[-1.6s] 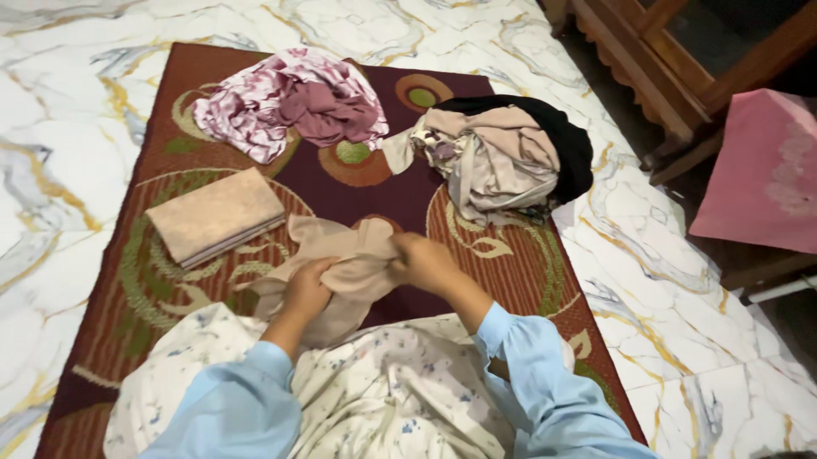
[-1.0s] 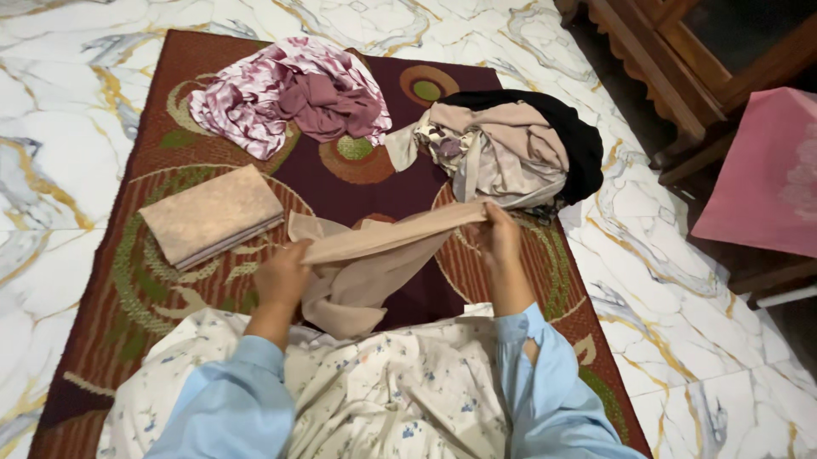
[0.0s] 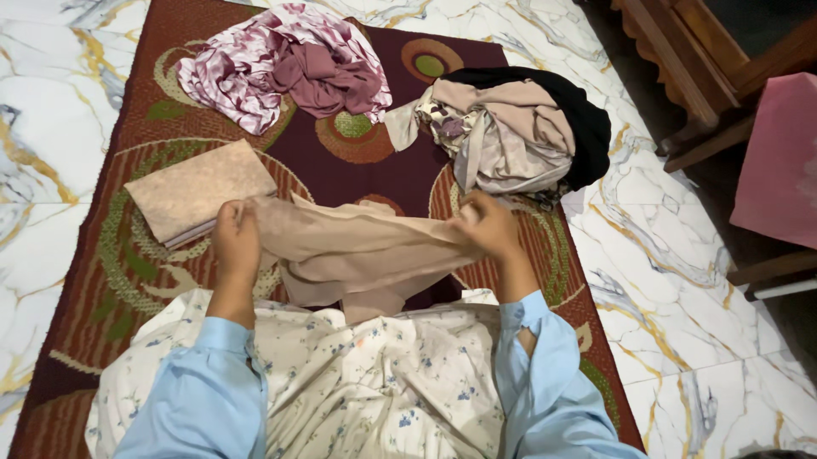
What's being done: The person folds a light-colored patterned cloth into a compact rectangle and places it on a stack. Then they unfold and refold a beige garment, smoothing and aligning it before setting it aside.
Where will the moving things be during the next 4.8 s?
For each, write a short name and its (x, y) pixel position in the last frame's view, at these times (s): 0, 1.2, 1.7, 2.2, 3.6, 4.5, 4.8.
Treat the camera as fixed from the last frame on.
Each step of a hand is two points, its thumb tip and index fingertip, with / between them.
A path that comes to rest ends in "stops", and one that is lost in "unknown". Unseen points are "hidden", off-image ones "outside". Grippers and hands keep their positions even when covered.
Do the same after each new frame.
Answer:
sheer beige scarf: (361, 251) (313, 231) (382, 258) (366, 146) (361, 223) (406, 208) (401, 214)
left hand: (256, 203)/(253, 205) (54, 191)/(78, 190) (221, 259)/(243, 222) outside (266, 144)/(285, 144) (329, 275)/(349, 273) (313, 227)/(327, 217)
right hand: (453, 217)/(465, 204) (498, 217)/(503, 189) (523, 211)/(534, 196) (590, 72)/(639, 19) (498, 152)/(490, 154) (645, 176)/(639, 181) (597, 183)/(592, 184)

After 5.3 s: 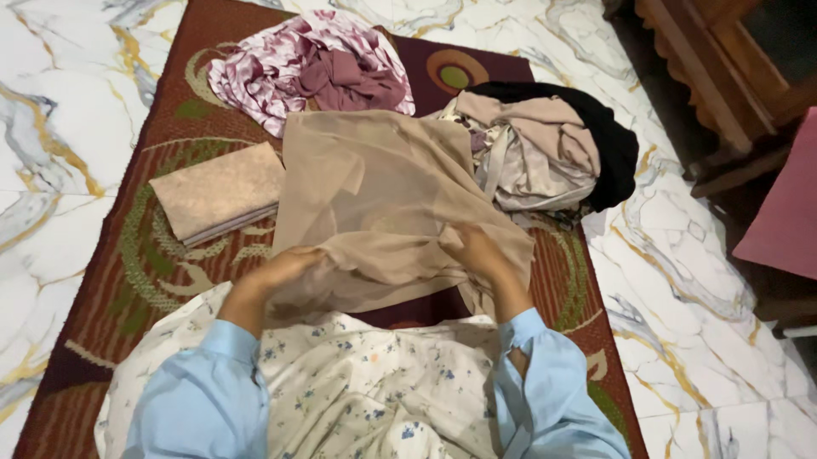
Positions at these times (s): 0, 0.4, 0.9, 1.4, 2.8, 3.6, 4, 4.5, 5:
sheer beige scarf: (389, 214) (382, 213) (379, 216) (391, 215) (445, 242) (456, 253) (441, 259) (394, 259) (419, 258)
left hand: (323, 252)/(333, 255) (346, 254)/(352, 246) (326, 230)/(324, 230) (306, 236)/(276, 233) (414, 209)/(408, 209) (438, 206)/(438, 204) (399, 254)/(395, 238) (285, 214)/(288, 211) (326, 233)/(329, 226)
right hand: (449, 248)/(453, 222) (406, 256)/(390, 241) (445, 237)/(445, 233) (418, 241)/(416, 236) (458, 249)/(459, 249) (447, 242)/(443, 236) (451, 232)/(447, 226) (494, 214)/(493, 210) (408, 341)/(391, 338)

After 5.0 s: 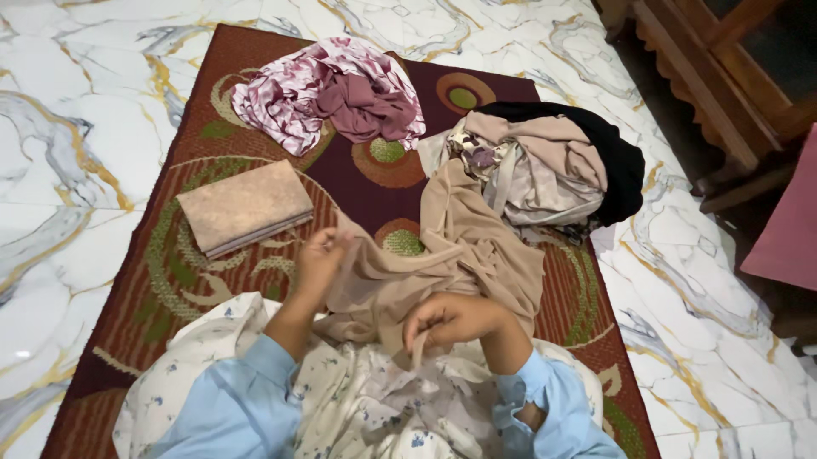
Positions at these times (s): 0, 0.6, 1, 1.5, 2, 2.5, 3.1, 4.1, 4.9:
sheer beige scarf: (434, 261) (459, 254) (454, 259) (393, 253) (401, 238) (413, 240) (431, 250) (447, 246) (440, 257)
left hand: (345, 238)/(348, 231) (383, 262)/(391, 256) (360, 247)/(363, 241) (106, 249)/(100, 243) (373, 257)/(353, 220) (326, 255)/(327, 246) (333, 348)/(332, 337) (413, 203)/(408, 203) (413, 209)/(394, 196)
right hand: (425, 340)/(409, 336) (398, 256)/(399, 256) (390, 267)/(392, 263) (433, 296)/(425, 281) (435, 266)/(437, 249) (523, 240)/(523, 230) (555, 240)/(549, 223) (518, 203)/(516, 193) (510, 225)/(496, 210)

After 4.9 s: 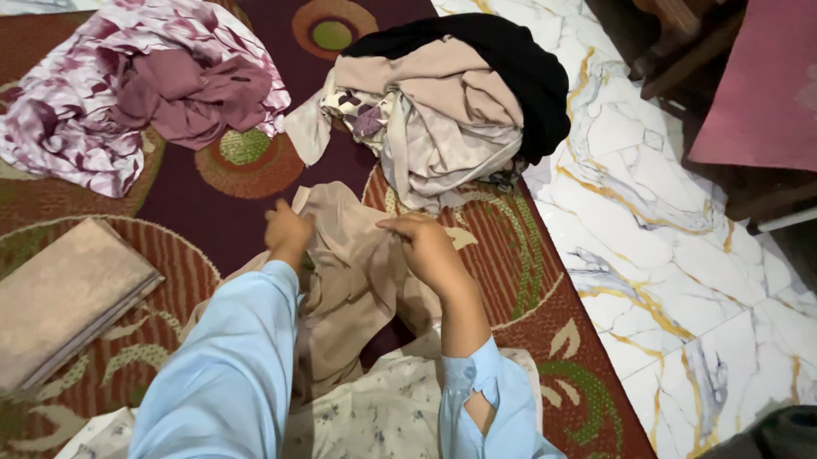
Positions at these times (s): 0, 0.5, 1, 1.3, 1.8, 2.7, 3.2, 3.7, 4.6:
sheer beige scarf: (347, 280) (327, 290) (312, 358) (298, 382) (305, 401) (289, 347) (289, 357) (290, 363) (280, 369)
left hand: (312, 216)/(285, 205) (299, 196)/(302, 193) (303, 277)/(317, 270) (295, 305)/(308, 295) (306, 340)/(314, 314) (45, 291)/(39, 284) (39, 268)/(32, 273) (230, 310)/(234, 302) (262, 320)/(263, 314)
right hand: (404, 239)/(381, 227) (378, 239)/(367, 226) (317, 288)/(317, 276) (315, 319)/(298, 315) (309, 325)/(303, 303) (449, 204)/(439, 192) (450, 196)/(454, 186) (321, 295)/(328, 288) (279, 314)/(280, 308)

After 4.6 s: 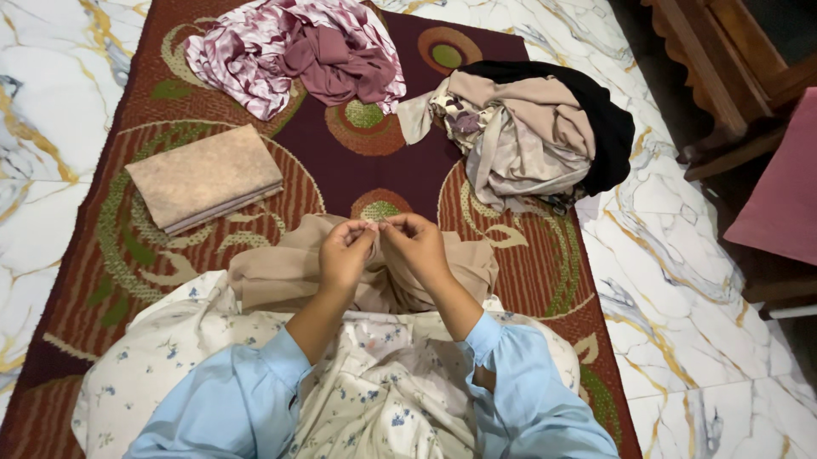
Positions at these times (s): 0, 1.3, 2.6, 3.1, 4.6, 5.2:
sheer beige scarf: (370, 270) (391, 278) (433, 283) (425, 171) (317, 206) (293, 218)
left hand: (371, 227)/(371, 225) (410, 247)/(415, 226) (424, 282)/(431, 267) (312, 87)/(316, 69) (373, 295)/(371, 298) (240, 191)/(248, 192)
right hand: (386, 226)/(384, 224) (411, 221)/(412, 217) (486, 203)/(482, 202) (638, 122)/(637, 128) (365, 250)/(364, 250) (374, 230)/(385, 211)

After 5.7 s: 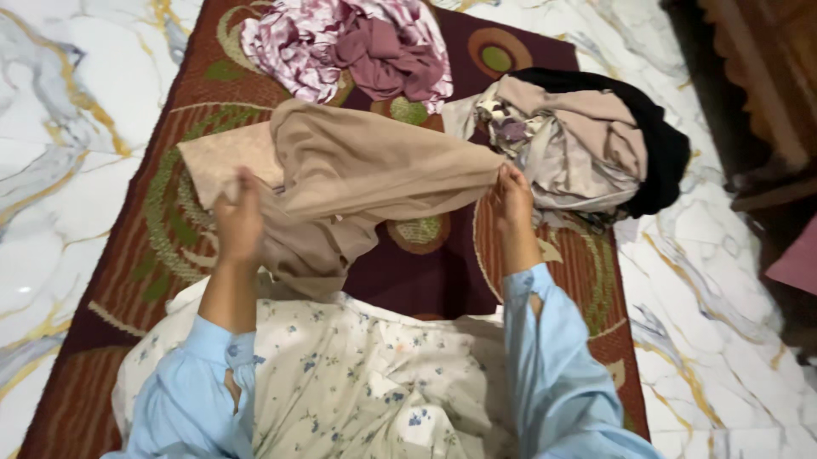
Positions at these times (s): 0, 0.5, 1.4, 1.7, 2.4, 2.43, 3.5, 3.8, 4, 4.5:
sheer beige scarf: (351, 185) (351, 212) (346, 203) (343, 207) (342, 212) (342, 211) (362, 212) (357, 205) (353, 167) (416, 154)
left hand: (248, 168)/(255, 179) (255, 173)/(263, 185) (197, 169)/(207, 167) (197, 170)/(206, 168) (221, 173)/(231, 175) (227, 174)/(234, 175) (305, 201)/(305, 189) (275, 139)/(275, 130) (268, 38)/(263, 33) (345, 69)/(339, 19)
right hand: (510, 167)/(510, 165) (500, 209)/(503, 200) (523, 183)/(520, 186) (512, 189)/(517, 191) (516, 236)/(534, 229) (521, 232)/(538, 227) (589, 189)/(589, 188) (554, 191)/(542, 186) (531, 182)/(535, 175) (639, 95)/(637, 85)

